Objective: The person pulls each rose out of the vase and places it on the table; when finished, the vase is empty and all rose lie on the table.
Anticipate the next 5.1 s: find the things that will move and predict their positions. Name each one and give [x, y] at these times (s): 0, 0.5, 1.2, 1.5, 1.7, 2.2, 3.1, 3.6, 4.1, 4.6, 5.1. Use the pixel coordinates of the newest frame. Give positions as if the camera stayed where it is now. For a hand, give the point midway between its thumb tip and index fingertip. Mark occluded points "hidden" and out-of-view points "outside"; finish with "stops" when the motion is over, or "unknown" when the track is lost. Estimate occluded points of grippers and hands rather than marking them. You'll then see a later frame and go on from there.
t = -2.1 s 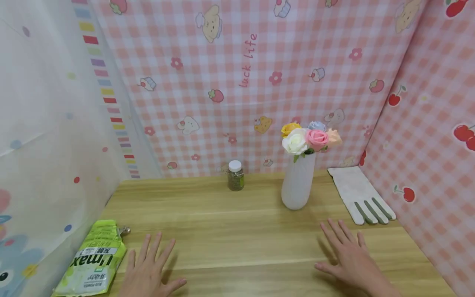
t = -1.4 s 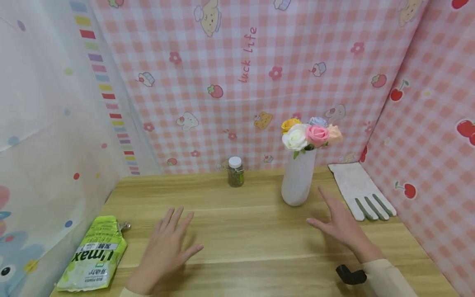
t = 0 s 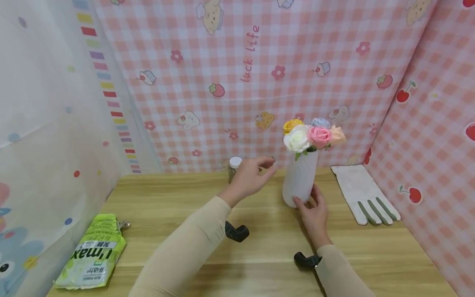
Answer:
white rose: [297, 139] [298, 139] [299, 135] [297, 130] [295, 127] [287, 123] [278, 126] [272, 127] [256, 124] [242, 118] [212, 111]
left hand: [274, 163] [295, 153] [300, 145] [298, 145] [298, 141] [293, 135] [293, 137] [292, 131] [279, 127] [266, 120] [237, 116]

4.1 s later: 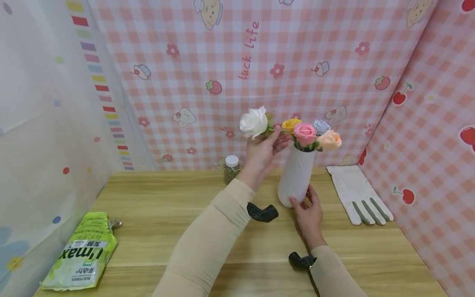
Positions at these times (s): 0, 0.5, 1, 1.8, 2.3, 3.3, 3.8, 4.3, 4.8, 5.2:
white rose: [254, 123] [240, 117] [209, 109] [181, 139] [175, 165] [175, 186] [173, 194] [172, 197] [168, 194] [165, 195]
left hand: [277, 127] [264, 119] [235, 115] [205, 142] [186, 178] [180, 202] [174, 206] [171, 217] [161, 216] [156, 216]

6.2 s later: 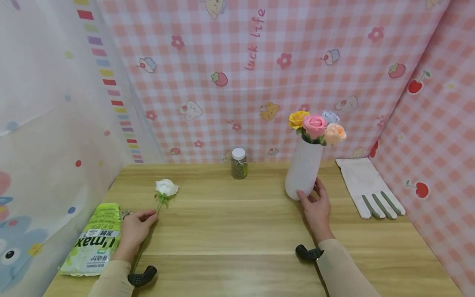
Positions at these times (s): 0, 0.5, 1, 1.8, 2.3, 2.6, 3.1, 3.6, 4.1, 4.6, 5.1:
yellow rose: [298, 120] [298, 120] [298, 120] [298, 120] [301, 121] [299, 120] [295, 117] [292, 112] [289, 107] [273, 99] [244, 99]
left hand: [158, 210] [168, 192] [229, 165] [291, 138] [301, 137] [298, 138] [298, 130] [295, 125] [295, 120] [282, 111] [256, 108]

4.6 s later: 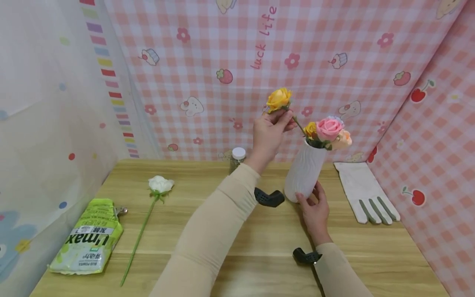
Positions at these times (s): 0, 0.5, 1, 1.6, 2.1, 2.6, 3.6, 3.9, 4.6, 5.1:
yellow rose: [279, 100] [250, 98] [216, 105] [188, 124] [190, 157] [188, 180] [185, 188] stops
left hand: [289, 114] [262, 108] [233, 113] [203, 136] [187, 168] [186, 188] [181, 195] [181, 195] [184, 201] [183, 201]

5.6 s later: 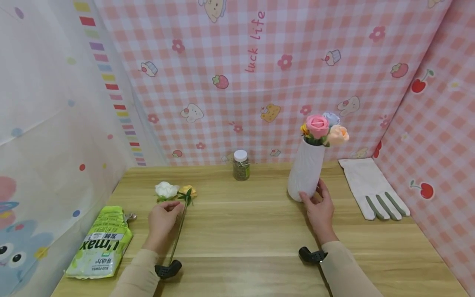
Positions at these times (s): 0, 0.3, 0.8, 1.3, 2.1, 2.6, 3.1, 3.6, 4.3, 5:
pink rose: [317, 125] [317, 125] [317, 125] [317, 125] [317, 126] [315, 121] [312, 121] [305, 117] [279, 106] [284, 110]
left hand: [183, 200] [190, 177] [259, 152] [301, 145] [313, 143] [312, 138] [310, 138] [304, 136] [289, 123] [294, 126]
right hand: [306, 183] [306, 183] [306, 183] [306, 183] [308, 179] [306, 173] stops

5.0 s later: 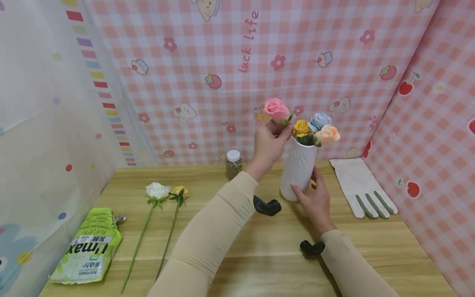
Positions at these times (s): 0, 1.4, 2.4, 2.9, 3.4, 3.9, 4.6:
pink rose: [277, 111] [228, 98] [173, 139] [191, 155] [200, 179] [200, 188] [199, 190]
left hand: [287, 127] [252, 111] [199, 147] [199, 174] [202, 196] [200, 203] [199, 206]

